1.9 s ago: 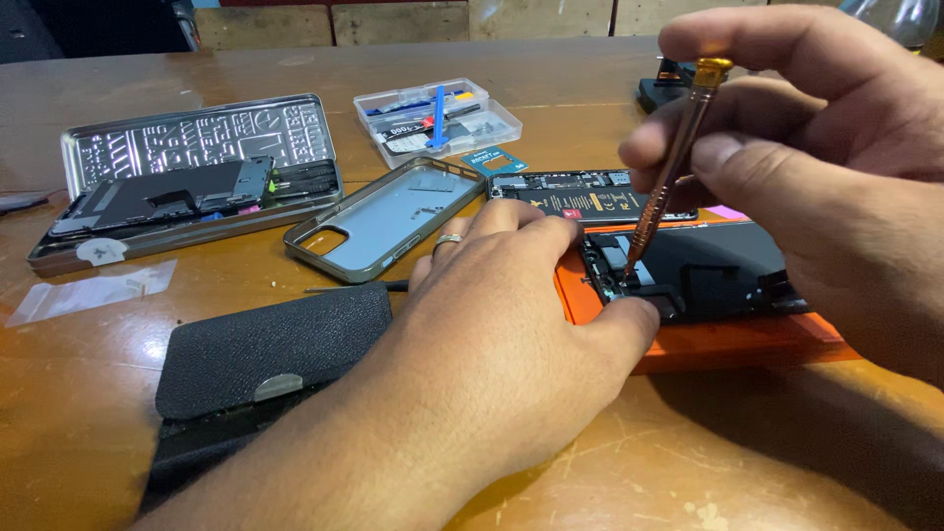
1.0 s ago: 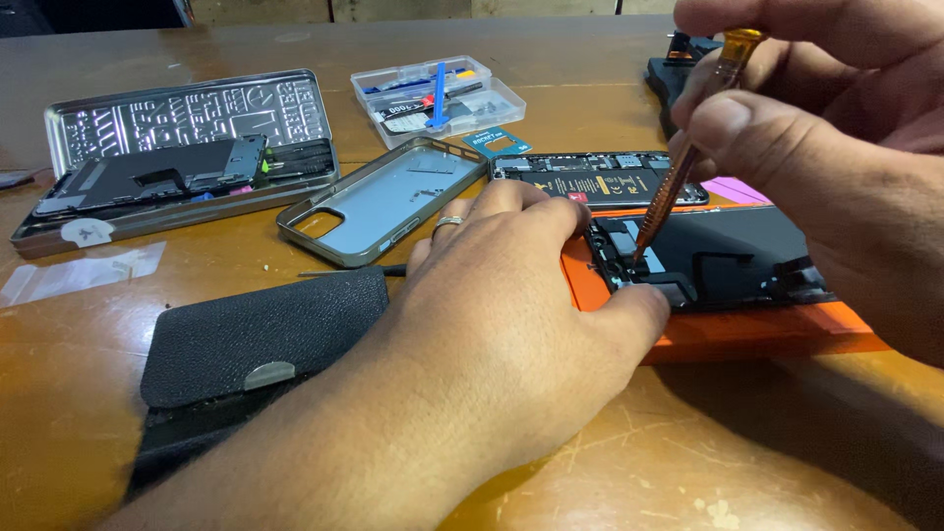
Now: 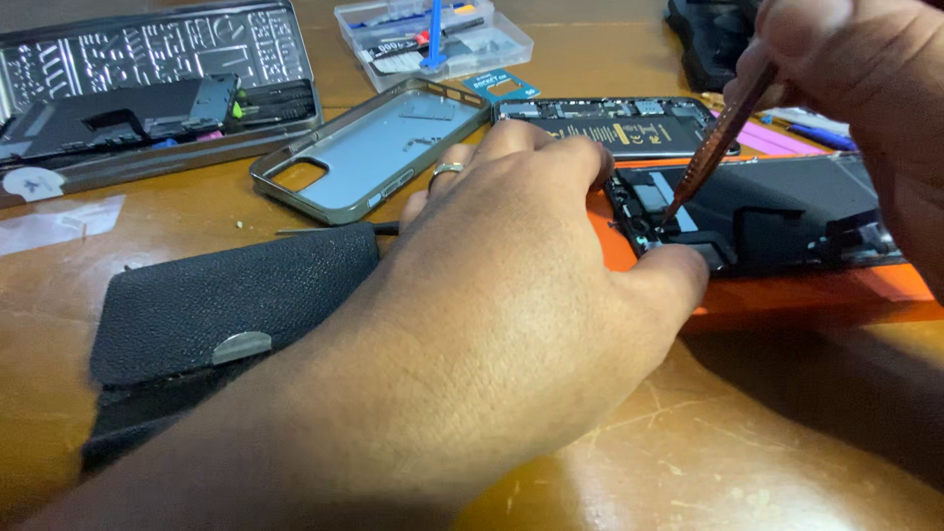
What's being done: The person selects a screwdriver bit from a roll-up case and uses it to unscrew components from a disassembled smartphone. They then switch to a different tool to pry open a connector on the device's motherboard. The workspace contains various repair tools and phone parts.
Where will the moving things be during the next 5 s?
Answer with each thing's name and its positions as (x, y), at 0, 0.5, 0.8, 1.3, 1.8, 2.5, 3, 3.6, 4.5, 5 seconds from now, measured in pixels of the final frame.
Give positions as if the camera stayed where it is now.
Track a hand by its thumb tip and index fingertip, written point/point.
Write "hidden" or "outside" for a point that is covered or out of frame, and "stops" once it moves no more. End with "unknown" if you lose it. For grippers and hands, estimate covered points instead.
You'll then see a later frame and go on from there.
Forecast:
copper precision screwdriver handle: (735, 115) (734, 112) (736, 107) (740, 100) (737, 93) (715, 94) (719, 99) (715, 107) outside outside
small silver screwdriver bit: (665, 220) (668, 218) (668, 219) (668, 213) (670, 215) (684, 210) (678, 208) (670, 215) (716, 104) (525, 18)
left hand: (679, 274)/(586, 200) (687, 267)/(595, 206) (687, 267)/(594, 209) (685, 270)/(590, 184) (667, 277)/(573, 158) (647, 277)/(577, 199) (657, 271)/(559, 182) (651, 280)/(555, 189) (717, 167)/(629, 131) (714, 38)/(661, 140)
right hand: (772, 35)/(735, 68) (756, 40)/(730, 55) (752, 49)/(728, 51) (758, 62)/(736, 40) (770, 38)/outside (734, 23)/outside (750, 40)/outside (749, 55)/outside outside outside

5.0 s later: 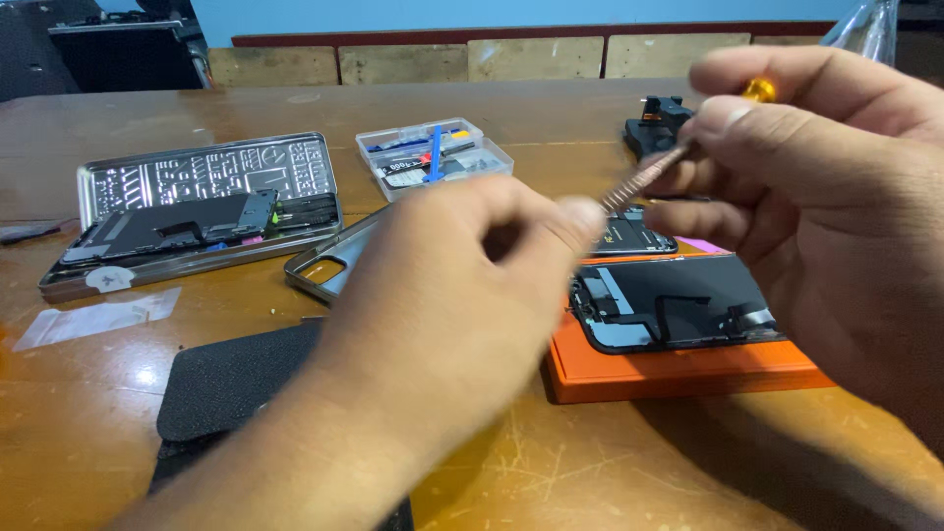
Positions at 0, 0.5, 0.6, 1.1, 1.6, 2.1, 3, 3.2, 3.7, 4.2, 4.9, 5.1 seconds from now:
copper precision screwdriver handle: (679, 153) (544, 317) (520, 346) (445, 446) (445, 469) (448, 463) (414, 454) (405, 451) stops
small silver screwdriver bit: (483, 185) (301, 130) (296, 185) (278, 424) (240, 439) stops
spare black phone display panel: (174, 226) (174, 226) (174, 226) (174, 226) (174, 226) (174, 226) (174, 226) (174, 226) (213, 228) (211, 208) (209, 184) (201, 163)
left hand: (600, 199)/(584, 255) (282, 89)/(316, 157) (275, 115)/(296, 173) (264, 396)/(255, 373) (263, 418)/(247, 397) (293, 446)/(238, 435) (162, 285)/(145, 270) (137, 253)/(108, 207) (163, 267)/(139, 205) (161, 204)/(125, 155) (128, 188)/(116, 175) (114, 168)/(106, 157)
right hand: (732, 112)/(712, 87) (563, 321)/(546, 276) (543, 358)/(528, 304) (471, 485)/(458, 432) (448, 507)/(426, 465) (470, 497)/(454, 458) (319, 403)/(314, 350) (257, 296)/(270, 253) (298, 244)/(279, 223) (288, 230)/(294, 180) (304, 170)/(318, 136) (289, 122)/(308, 141)

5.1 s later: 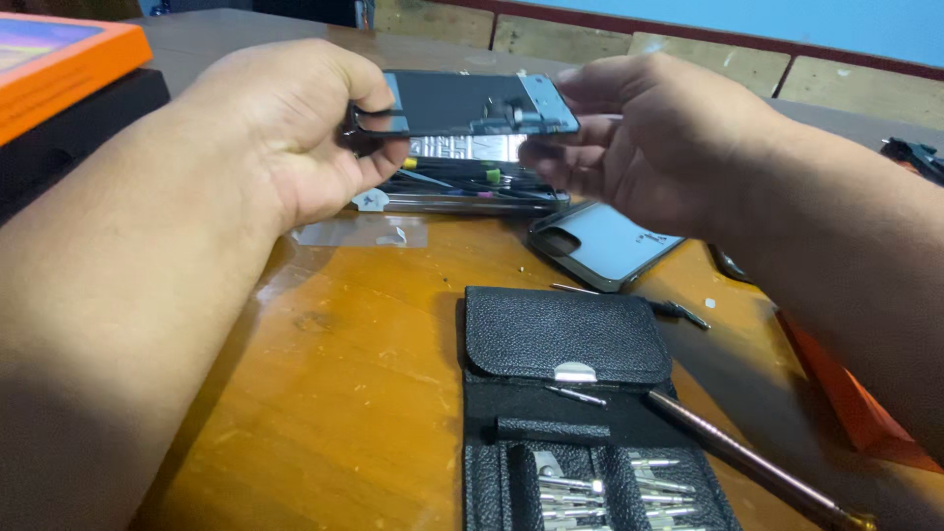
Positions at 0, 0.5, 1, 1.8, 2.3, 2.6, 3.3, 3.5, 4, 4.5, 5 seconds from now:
spare black phone display panel: (460, 105) (405, 146) (304, 239) (234, 211) (253, 190) (264, 189) (231, 117) (234, 117) (242, 114) hidden hidden
stack of orange and black boxes: (66, 103) (66, 103) (66, 103) outside outside outside outside outside outside outside hidden
left hand: (391, 93)/(381, 80) (288, 147)/(307, 162) (90, 133)/(95, 125) outside (176, 191)/(125, 93) (253, 251)/(244, 145) (257, 146)/(204, 119) (254, 154)/(201, 148) (259, 149)/(209, 150) (366, 168)/(361, 150) (380, 180)/(374, 168)
right hand: (574, 80)/(559, 104) (522, 112)/(508, 133) (412, 170)/(391, 188) (346, 160)/(346, 175) (354, 140)/(349, 144) (354, 124)/(336, 140) (320, 96)/(309, 127) (352, 93)/(339, 122) (410, 92)/(387, 120) (513, 219)/(513, 180) (545, 223)/(498, 199)

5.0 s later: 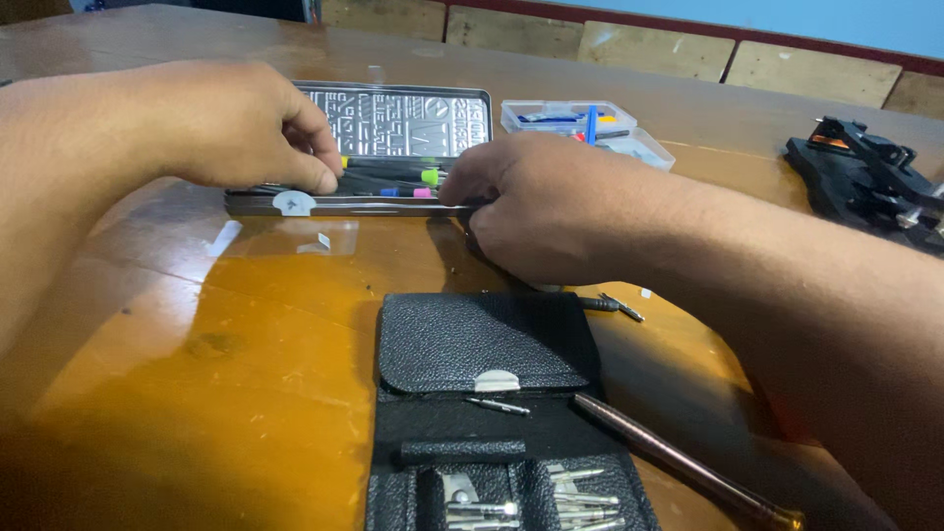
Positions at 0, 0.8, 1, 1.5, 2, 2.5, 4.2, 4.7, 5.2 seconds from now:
black screwdriver with pink cap: (369, 192) (339, 114) (304, 84) (298, 81) (302, 80) (287, 101) (323, 175) stops
black screwdriver with green cap: (386, 174) (386, 174) (386, 174) (386, 174) (386, 174) (392, 178) (359, 70) (419, 147) (439, 175)
left hand: (317, 181)/(313, 168) (300, 128)/(288, 128) (296, 96)/(301, 126) (306, 92)/(315, 111) (265, 118)/(265, 123) (244, 112)/(252, 126) unknown
right hand: (487, 223)/(440, 198) (478, 220)/(463, 187) (471, 178)/(454, 164) (462, 181)/(449, 167) (456, 180)/(439, 166) (444, 176)/(432, 164) (414, 110)/(429, 130) (459, 151)/(454, 136) (487, 166)/(479, 166)

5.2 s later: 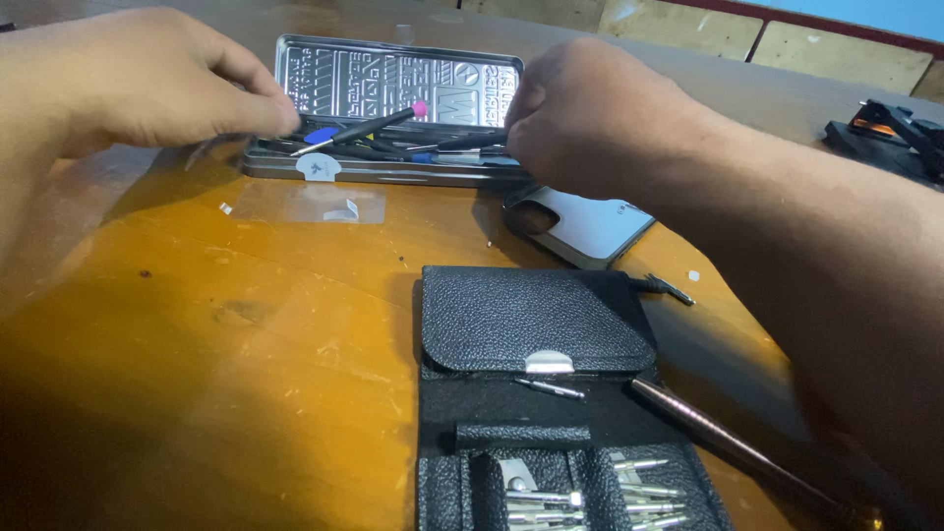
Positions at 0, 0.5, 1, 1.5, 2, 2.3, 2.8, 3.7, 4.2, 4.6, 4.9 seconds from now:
hinged metal tool tin: (392, 115) (392, 115) (375, 113) (363, 152) (300, 175) (295, 166) stops
black screwdriver with green cap: (475, 142) (397, 153) (397, 148) (433, 159) (432, 139) (433, 125) stops
left hand: (285, 126)/(270, 121) (308, 142)/(284, 131) (296, 115)/(268, 100) (274, 76)/(229, 85) (333, 100)/(317, 73) (336, 82)/(319, 66) (371, 180)/(357, 158) (351, 158)/(361, 150) (350, 159)/(360, 158) (372, 193)/(369, 178) (379, 195)/(367, 186)
right hand: (528, 134)/(518, 134) (418, 157)/(421, 149) (438, 167)/(425, 151) (495, 186)/(463, 185) (498, 159)/(488, 149) (526, 143)/(486, 129) (438, 158)/(386, 167) (450, 192)/(369, 210) (415, 220)/(365, 208) (468, 174)/(408, 169) (475, 150)/(444, 140)

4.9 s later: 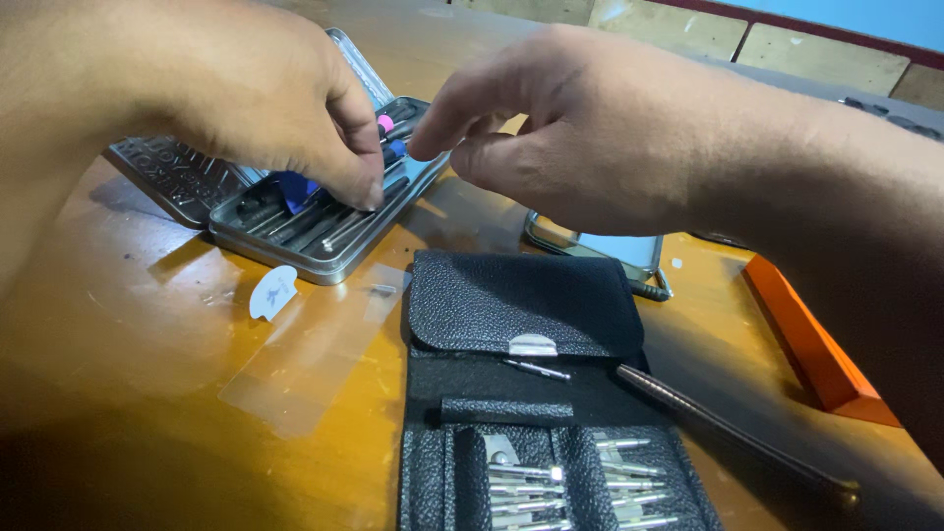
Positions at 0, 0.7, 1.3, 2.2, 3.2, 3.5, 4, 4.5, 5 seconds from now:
slim all-black screwdriver: (361, 211) (394, 100) outside (914, 208) (905, 212) (896, 216) (891, 226) stops
black phone display with flex cables: hidden (835, 325) (835, 325) (927, 355) (943, 352) outside stops
left hand: (367, 202)/(355, 192) (386, 131)/(348, 118) (937, 108)/(874, 107) outside/(774, 349) (897, 414)/(765, 312) (912, 422)/(776, 317) (927, 428)/(794, 301) (931, 431)/(785, 306) (929, 427)/(779, 315)
right hand: (462, 158)/(431, 147) (554, 118)/(520, 96) outside outside (936, 188)/(915, 166) (924, 191)/(887, 164) (940, 194)/(901, 167) outside/(907, 164) (943, 192)/(906, 166)

